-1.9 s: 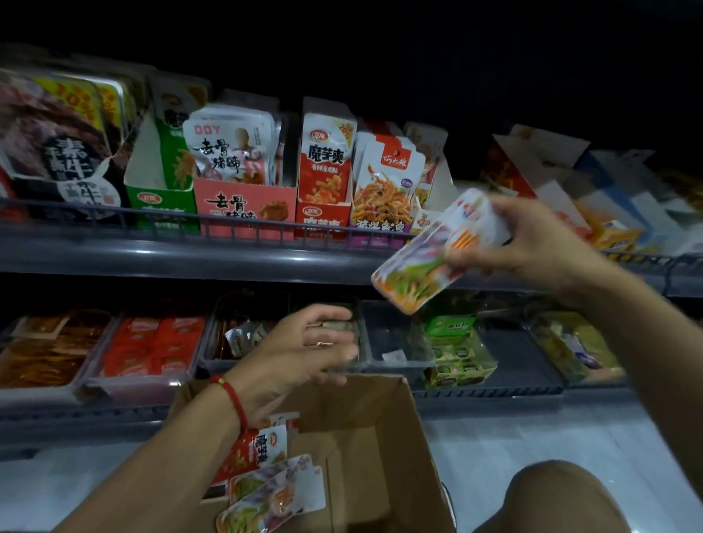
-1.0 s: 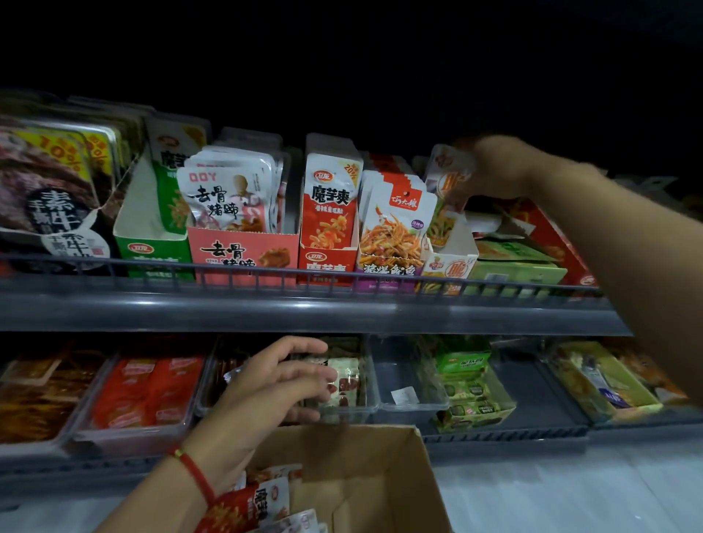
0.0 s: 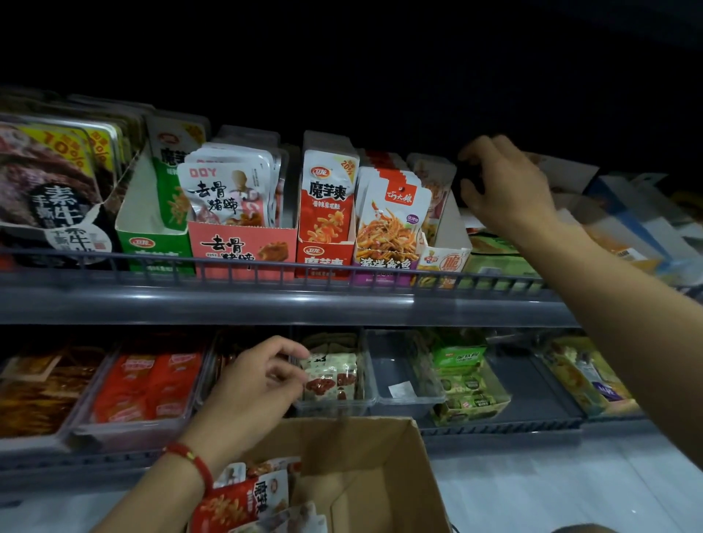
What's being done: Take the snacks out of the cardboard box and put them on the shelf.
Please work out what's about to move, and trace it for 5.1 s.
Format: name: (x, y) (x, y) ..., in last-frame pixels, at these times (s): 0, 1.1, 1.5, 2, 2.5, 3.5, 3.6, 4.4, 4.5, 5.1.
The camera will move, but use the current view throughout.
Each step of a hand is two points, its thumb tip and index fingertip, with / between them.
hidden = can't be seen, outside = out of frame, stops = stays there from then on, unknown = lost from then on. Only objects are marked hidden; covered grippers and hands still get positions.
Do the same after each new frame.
pair of white-and-green vegetable snack packets: (288, 522) outside outside (350, 484) (375, 431) (501, 254) (514, 216) (443, 197) (443, 200) (437, 202)
left hand: (303, 375)/(311, 357) (232, 445)/(232, 420) (249, 449)/(251, 428) (323, 470)/(318, 459) (343, 462)/(344, 403) (352, 396)/(347, 350) (349, 399)/(348, 355) (333, 391)/(335, 351) (334, 392)/(335, 351) (333, 399)/(336, 354)
right hand: (467, 181)/(468, 151) outside/(253, 515) outside/(270, 506) (338, 499)/(330, 437) (399, 415)/(391, 388) (522, 237)/(522, 227) (531, 198)/(537, 193) (440, 175)/(451, 148) (440, 182)/(450, 156) (435, 215)/(448, 162)

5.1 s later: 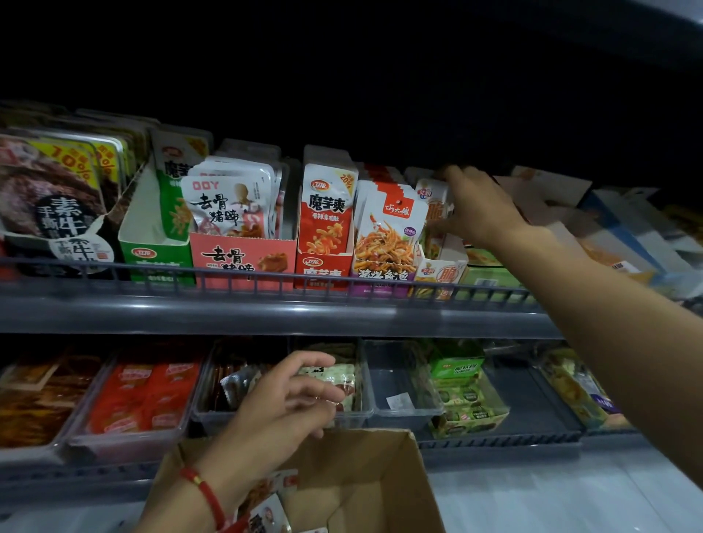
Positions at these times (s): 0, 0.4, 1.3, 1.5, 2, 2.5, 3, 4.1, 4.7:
single white-and-green vegetable snack packet: outside outside outside outside outside outside (384, 446) (478, 180) (439, 221)
red-and-white konjac snack packet: (261, 520) (261, 520) (261, 520) (261, 520) outside outside (336, 427) (289, 400) (284, 391)
left hand: (331, 410)/(334, 365) (323, 405)/(325, 367) (212, 482)/(227, 450) (208, 476)/(223, 446) (225, 489)/(241, 455) (348, 504)/(345, 469) (348, 459)/(339, 402) (308, 408)/(291, 374) (295, 401)/(283, 366)
right hand: (432, 228)/(444, 176) (447, 219)/(453, 171) outside/(259, 524) outside/(241, 508) outside/(269, 528) (341, 503)/(335, 464) (415, 383)/(409, 384) (503, 145)/(507, 141) (446, 204)/(457, 179)

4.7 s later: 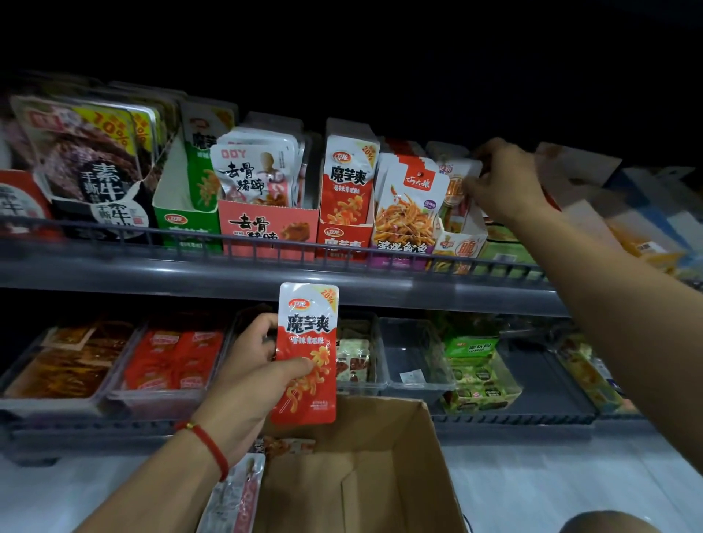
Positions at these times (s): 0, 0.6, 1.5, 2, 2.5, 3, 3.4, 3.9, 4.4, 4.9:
red-and-white konjac snack packet: (305, 354) (331, 299) (351, 184) (347, 196) stops
purple-and-white squid snack packet: (283, 446) (283, 446) (283, 446) (283, 446) (259, 463) (241, 449) (190, 424) (212, 419) (293, 383) (280, 342)
pink-and-white pork trotter snack packet: (234, 495) (234, 495) (234, 495) (234, 495) (234, 495) (234, 495) (222, 518) (276, 495) (321, 457) (328, 383)
left hand: (316, 362)/(305, 329) (319, 338)/(302, 301) (256, 317)/(242, 285) (222, 393)/(233, 380) (206, 405)/(212, 397) (233, 432)/(213, 428) (198, 396)/(204, 390) (223, 407)/(230, 376) (309, 404)/(310, 371) (299, 373)/(285, 331)
right hand: (467, 179)/(479, 153) (343, 256)/(344, 253) (356, 164)/(363, 127) (270, 394)/(269, 390) (288, 483)/(279, 467) (250, 437)/(248, 432) outside/(233, 485) (283, 477)/(292, 488) (315, 407)/(331, 391) (367, 389)/(366, 373)

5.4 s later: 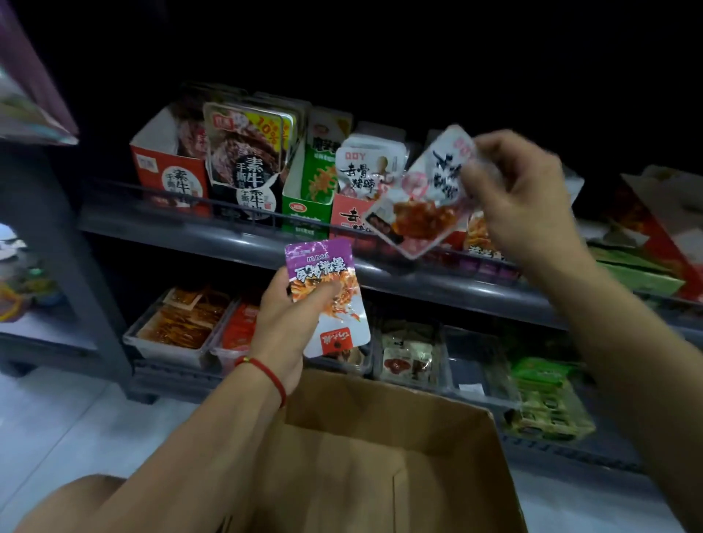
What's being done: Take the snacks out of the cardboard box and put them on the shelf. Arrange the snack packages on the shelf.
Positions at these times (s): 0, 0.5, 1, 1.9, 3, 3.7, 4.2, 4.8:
purple-and-white squid snack packet: (327, 297) (306, 289) (310, 291) (306, 289) (555, 182) (502, 217) stops
pink-and-white pork trotter snack packet: (428, 192) (373, 155) (364, 175) (368, 175) (373, 170) stops
left hand: (341, 279)/(328, 267) (323, 283)/(303, 260) (326, 283)/(306, 261) (318, 280)/(300, 258) (395, 308)/(386, 294) (345, 295)/(338, 279) (192, 175)/(187, 153) (206, 64)/(236, 89)
right hand: (465, 164)/(458, 160) (391, 121)/(387, 110) (374, 163)/(384, 140) (379, 181)/(387, 149) (620, 162)/(616, 151) (526, 192)/(536, 160) (281, 140)/(282, 119) (252, 121)/(301, 101)

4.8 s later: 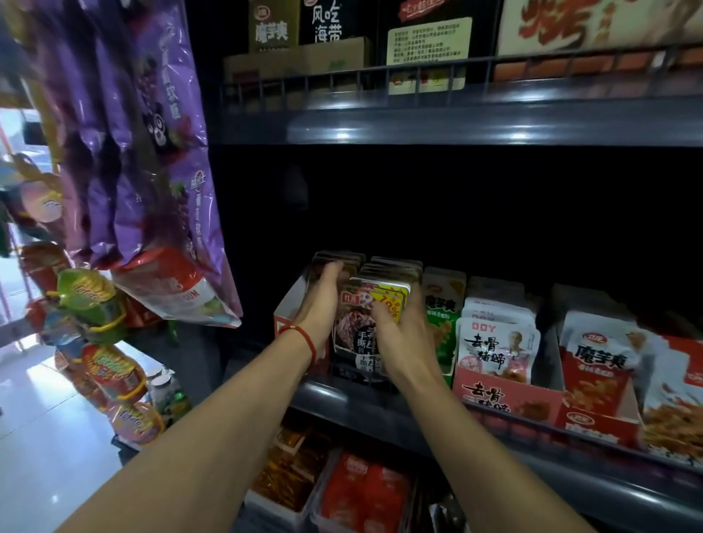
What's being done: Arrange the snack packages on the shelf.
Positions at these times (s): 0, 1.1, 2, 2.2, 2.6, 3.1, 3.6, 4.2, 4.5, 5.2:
left hand: (342, 260)/(362, 271) (334, 297)/(331, 284) (315, 280)/(310, 278) (312, 282)/(306, 275) (312, 282)/(312, 275) (358, 255)/(365, 262) (364, 260)/(367, 255) (455, 287)/(459, 279) (484, 288)/(490, 301) (465, 286)/(491, 299)
right hand: (376, 301)/(418, 275) (396, 272)/(403, 275) (359, 266)/(360, 280) (358, 264)/(362, 277) (359, 259)/(360, 282) (364, 295)/(408, 268) (385, 291)/(427, 256) (523, 339)/(532, 290) (519, 326)/(552, 294) (521, 291)/(526, 292)

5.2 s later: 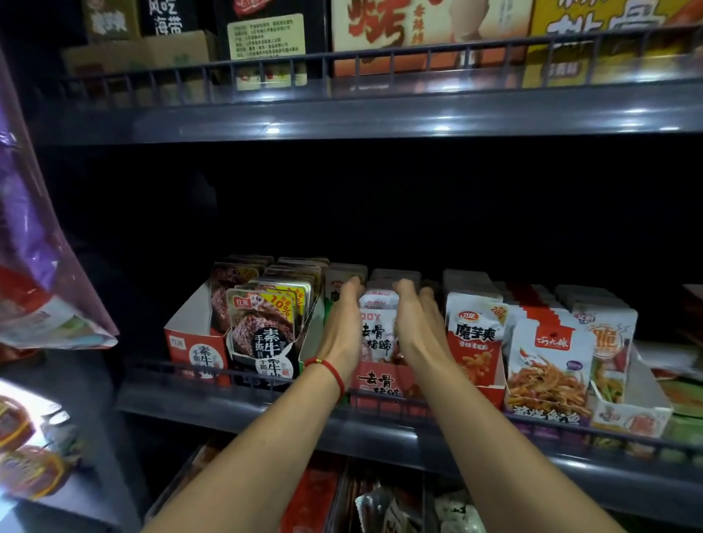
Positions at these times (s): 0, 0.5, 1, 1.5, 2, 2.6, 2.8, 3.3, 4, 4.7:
left hand: (353, 279)/(379, 289) (358, 279)/(369, 283) (385, 339)/(369, 288) (381, 348)/(358, 283) (468, 320)/(456, 261) (460, 323)/(435, 281) (460, 324)/(443, 290) (468, 325)/(469, 276) (463, 332)/(471, 280) (550, 371)/(514, 303)
right hand: (398, 279)/(415, 279) (413, 274)/(388, 281) (386, 304)/(418, 280) (380, 312)/(425, 277) (510, 270)/(495, 267) (510, 246)/(499, 257) (513, 247)/(505, 258) (520, 262)/(515, 274) (601, 306)/(579, 292) (573, 327)/(575, 292)

